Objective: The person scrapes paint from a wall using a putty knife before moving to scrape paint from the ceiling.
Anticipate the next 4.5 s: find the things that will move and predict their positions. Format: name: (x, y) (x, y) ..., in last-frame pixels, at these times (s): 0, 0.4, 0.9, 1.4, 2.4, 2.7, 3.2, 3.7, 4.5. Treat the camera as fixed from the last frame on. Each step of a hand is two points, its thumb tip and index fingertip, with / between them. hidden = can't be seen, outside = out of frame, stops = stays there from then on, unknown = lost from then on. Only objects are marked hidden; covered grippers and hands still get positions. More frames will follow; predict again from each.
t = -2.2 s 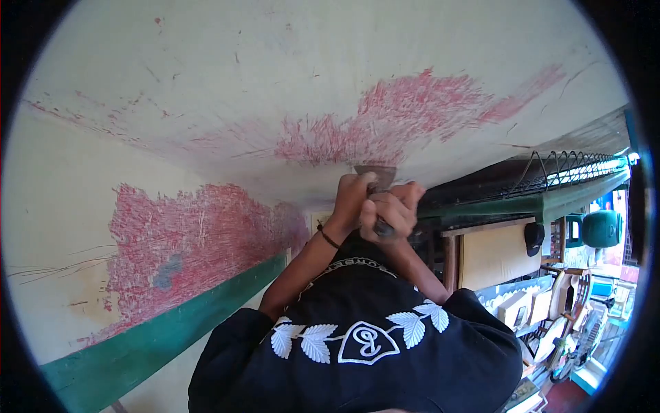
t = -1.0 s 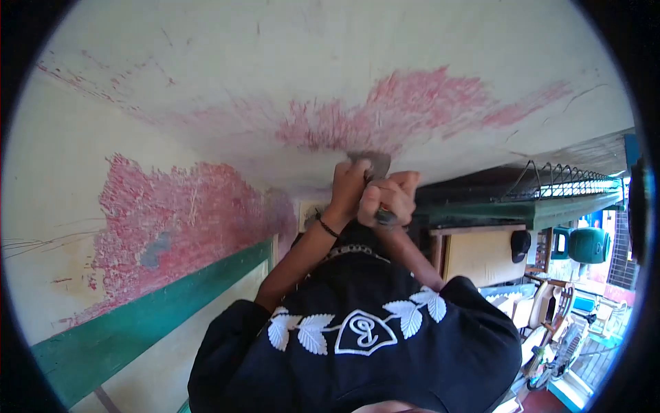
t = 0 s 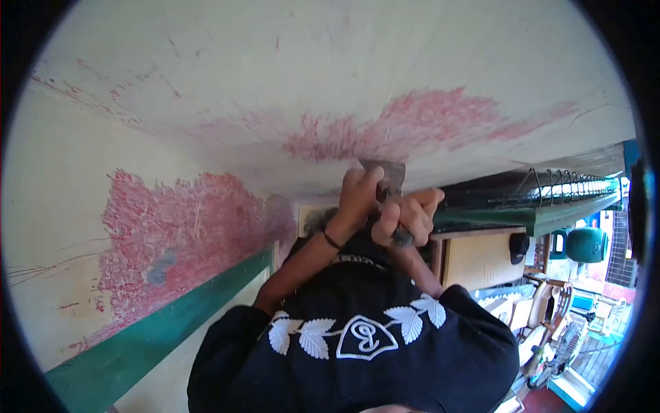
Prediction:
metal putty knife with dark handle: (388, 189) (377, 188) (379, 189) (382, 191) (380, 191) (380, 191) (380, 191) (374, 190) (372, 189)
left hand: (378, 172)/(378, 190) (370, 174)/(368, 191) (372, 172)/(373, 189) (374, 174)/(369, 189) (369, 176)/(369, 188) (369, 172)/(370, 189) (368, 168)/(371, 185) (368, 173)/(365, 185) (364, 173)/(365, 186)
right hand: (383, 202)/(383, 209) (379, 198)/(382, 208) (383, 201)/(384, 209) (382, 200)/(383, 209) (376, 201)/(375, 209) (378, 201)/(376, 211) (376, 204)/(375, 211) (370, 197)/(371, 208) (370, 197)/(371, 206)

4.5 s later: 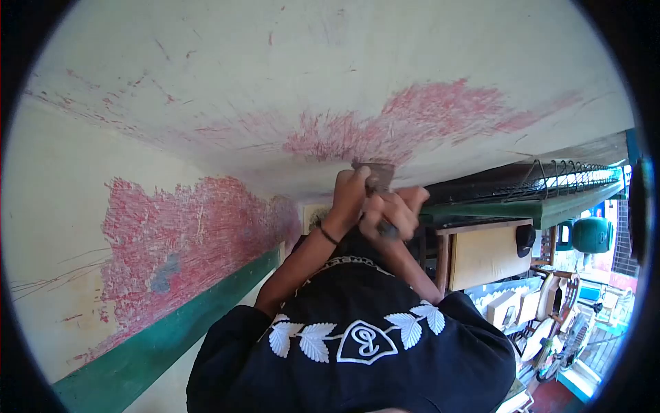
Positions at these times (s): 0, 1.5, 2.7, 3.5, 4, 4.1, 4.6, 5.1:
metal putty knife with dark handle: (376, 187) (395, 188) (391, 186) (390, 184) (389, 184) (396, 184) (395, 186) (392, 200)
left hand: (367, 171)/(369, 184) (389, 171)/(387, 185) (391, 180)/(388, 176) (385, 173)/(393, 185) (377, 172)/(383, 187) (385, 163)/(393, 180) (388, 159)/(394, 175) (374, 164)/(381, 179)
right hand: (375, 195)/(376, 204) (397, 197)/(396, 206) (402, 191)/(401, 199) (398, 190)/(396, 198) (395, 190)/(394, 203) (400, 185)/(400, 197) (396, 189)/(398, 200) (394, 218)/(392, 228)

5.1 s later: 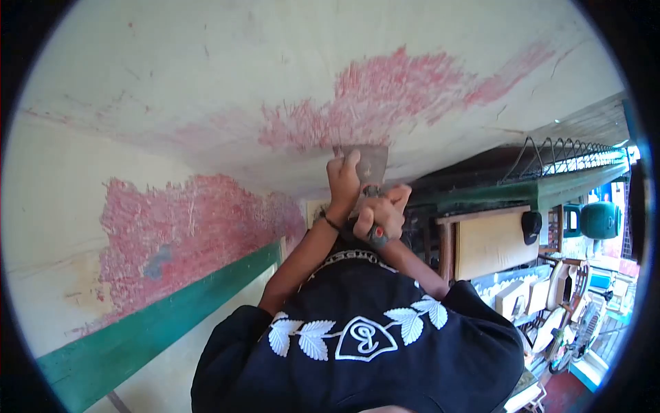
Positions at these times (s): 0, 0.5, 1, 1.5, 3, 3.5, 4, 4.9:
metal putty knife with dark handle: (371, 185) (372, 172) (370, 177) (367, 165) (372, 163) (367, 166) (366, 167) (360, 170)
left hand: (354, 152)/(362, 166) (377, 171)/(368, 169) (368, 158)/(372, 167) (375, 166)/(366, 164) (366, 161)/(374, 165) (370, 169)/(361, 162) (361, 159)/(364, 171) (355, 153)/(361, 169)
right hand: (369, 202)/(368, 212) (366, 201)/(366, 207) (383, 208)/(378, 214) (367, 181)/(368, 193) (373, 187)/(372, 196) (371, 176)/(369, 185) stops

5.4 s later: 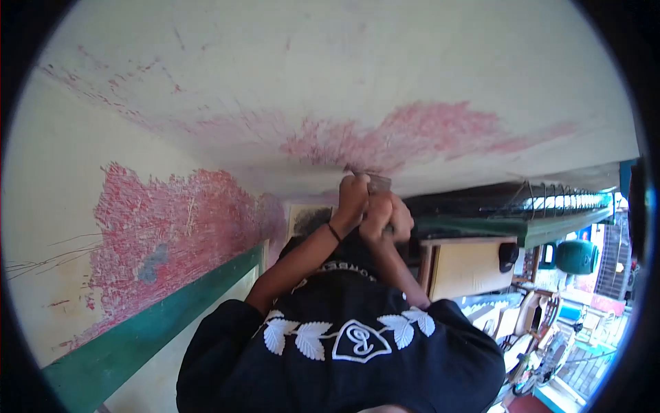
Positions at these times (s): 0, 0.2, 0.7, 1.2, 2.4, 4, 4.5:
metal putty knife with dark handle: (374, 189) (384, 192) (390, 195) (391, 196) (379, 193) (364, 190) (360, 193)
left hand: (369, 173)/(370, 189) (372, 175)/(374, 191) (374, 181)/(377, 194) (376, 183)/(377, 197) (368, 183)/(365, 196) (368, 188)/(375, 195) (361, 191)/(366, 198)
right hand: (389, 208)/(379, 214) (387, 209)/(378, 204) (399, 211)/(391, 214) (405, 211)/(393, 213) (396, 209)/(383, 211) (373, 206)/(364, 207) (369, 212)/(360, 213)

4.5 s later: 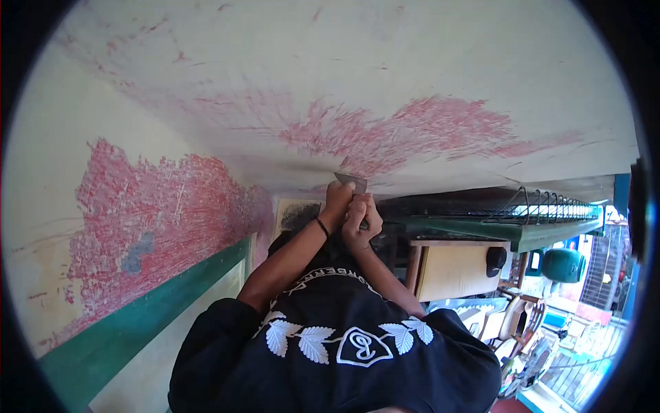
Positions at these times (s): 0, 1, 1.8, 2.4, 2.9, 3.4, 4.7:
metal putty knife with dark handle: (357, 189) (367, 193) (371, 194) (363, 193) (367, 196) (364, 199) (373, 190)
left hand: (357, 187)/(362, 194) (362, 181)/(364, 191) (364, 179)/(367, 187) (362, 184)/(363, 192) (363, 174)/(364, 186) (365, 182)/(365, 187) (367, 184)/(362, 186)
right hand: (367, 209)/(356, 209) (372, 209)/(362, 211) (377, 208)/(366, 209) (378, 216)/(365, 215) (368, 217)/(365, 222) (349, 224)/(355, 237) (368, 210)/(368, 223)

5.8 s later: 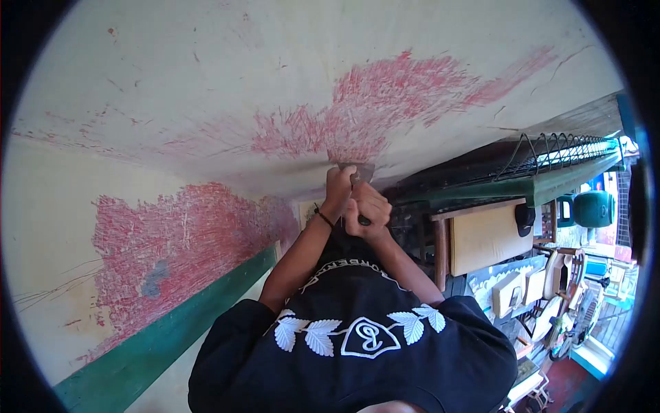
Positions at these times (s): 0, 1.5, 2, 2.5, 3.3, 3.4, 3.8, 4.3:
right hand: (353, 194)/(356, 207) (367, 188)/(369, 201) (369, 184)/(369, 196) (361, 188)/(363, 200) (365, 191)/(365, 200) (364, 191)/(363, 199) (364, 188)/(364, 197) (372, 185)/(369, 194)

